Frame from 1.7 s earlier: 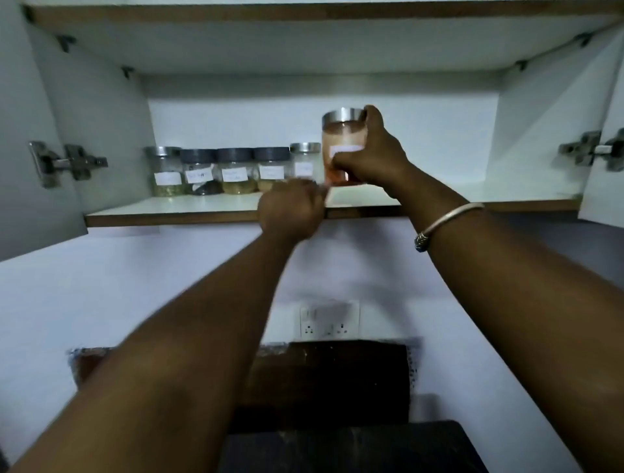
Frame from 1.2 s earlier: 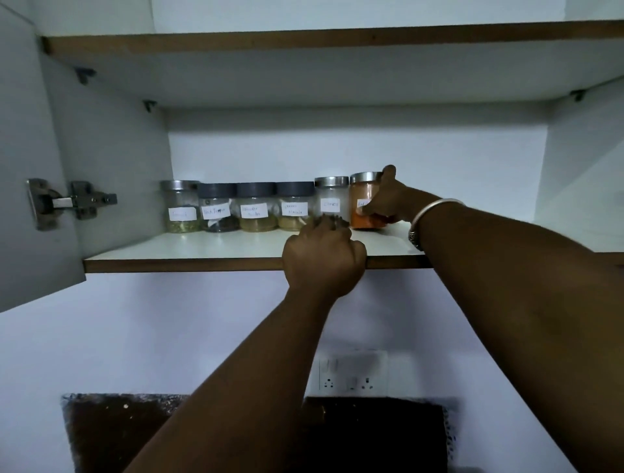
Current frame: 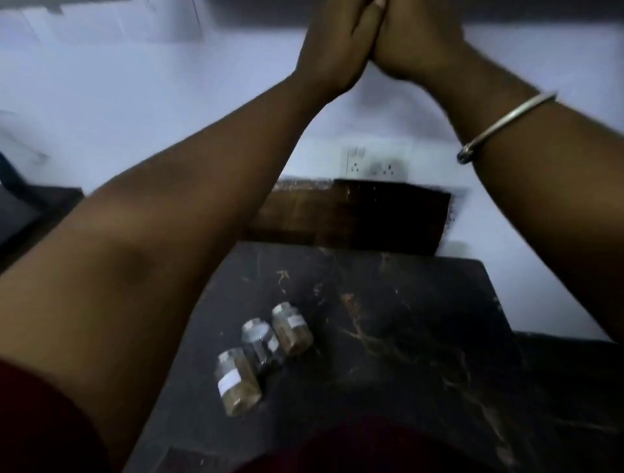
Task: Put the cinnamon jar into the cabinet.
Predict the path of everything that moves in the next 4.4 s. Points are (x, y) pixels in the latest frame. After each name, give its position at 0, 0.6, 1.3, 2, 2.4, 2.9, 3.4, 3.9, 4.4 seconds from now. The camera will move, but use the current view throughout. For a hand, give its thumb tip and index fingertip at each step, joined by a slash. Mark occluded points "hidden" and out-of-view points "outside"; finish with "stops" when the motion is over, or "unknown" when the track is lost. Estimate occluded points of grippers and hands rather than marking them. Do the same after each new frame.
cinnamon jar with steel lid: (292, 329) (284, 324) (313, 282) (392, 232) (414, 196) outside outside outside outside
left hand: (364, 14)/(364, 35) (264, 339)/(270, 336) (304, 265)/(309, 260) (363, 195)/(377, 185) (383, 162)/(397, 156) outside outside outside outside
right hand: (371, 20)/(371, 39) (285, 326)/(303, 318) (300, 315)/(330, 286) (343, 286)/(418, 184) (353, 260)/(439, 156) outside outside outside outside

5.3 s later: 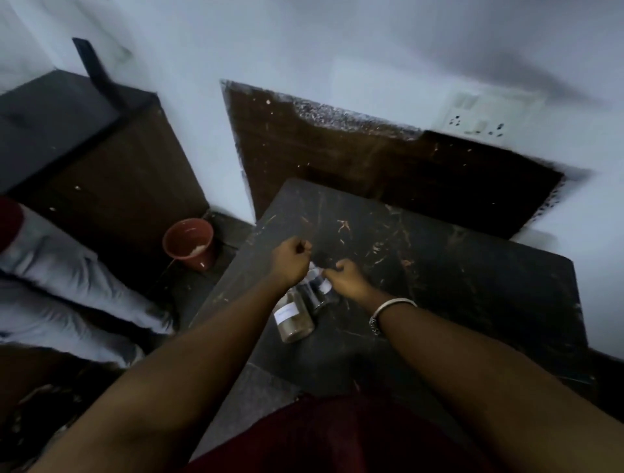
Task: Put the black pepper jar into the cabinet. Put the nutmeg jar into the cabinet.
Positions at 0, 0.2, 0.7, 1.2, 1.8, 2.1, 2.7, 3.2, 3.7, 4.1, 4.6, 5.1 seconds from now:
black pepper jar with steel lid: (319, 286) (315, 284) (366, 256) (517, 221) outside hidden outside outside outside stops
left hand: (306, 256)/(310, 255) (306, 267)/(310, 265) (353, 230)/(358, 234) (481, 171)/(493, 175) outside unknown
right hand: (322, 271)/(331, 271) (317, 294)/(321, 286) (344, 284)/(379, 252) (459, 255)/(544, 183) outside unknown

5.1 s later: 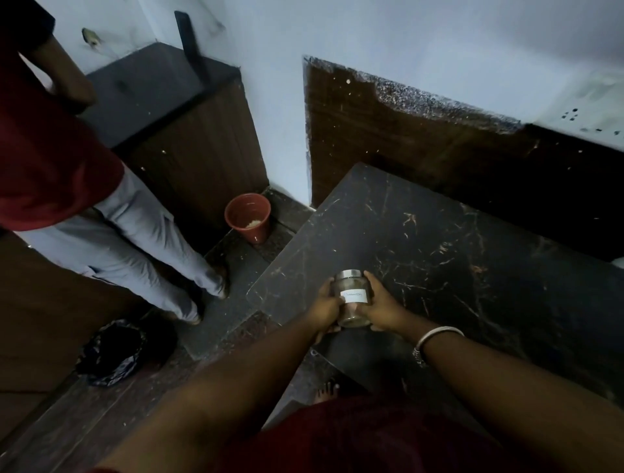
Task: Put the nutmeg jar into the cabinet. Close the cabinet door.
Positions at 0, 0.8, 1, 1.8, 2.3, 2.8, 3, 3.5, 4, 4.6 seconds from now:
brown spice jar (nutmeg, labeled cinnamon): (353, 297) (576, 141) outside hidden hidden hidden hidden hidden hidden hidden
left hand: (345, 296)/(334, 275) (544, 109)/(559, 50) outside unknown
right hand: (353, 308)/(367, 270) (553, 176)/outside outside unknown

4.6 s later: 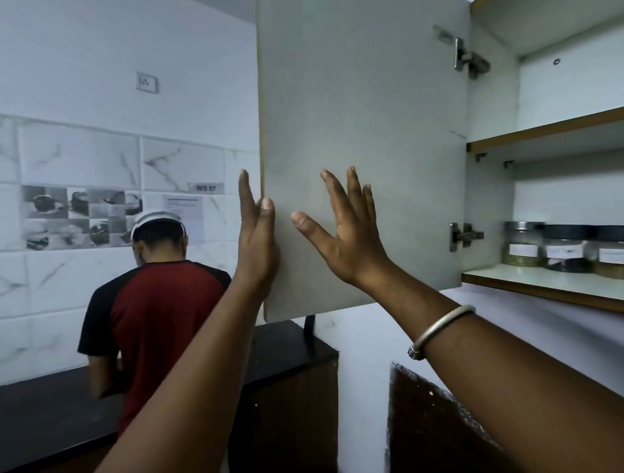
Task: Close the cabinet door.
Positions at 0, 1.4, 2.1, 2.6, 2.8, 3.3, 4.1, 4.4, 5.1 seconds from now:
wooden cabinet door: (361, 156) outside (619, 111) (610, 116) (606, 125) stops
left hand: (270, 198)/(252, 173) outside outside outside outside unknown
right hand: (298, 215)/(325, 170) outside outside outside outside unknown

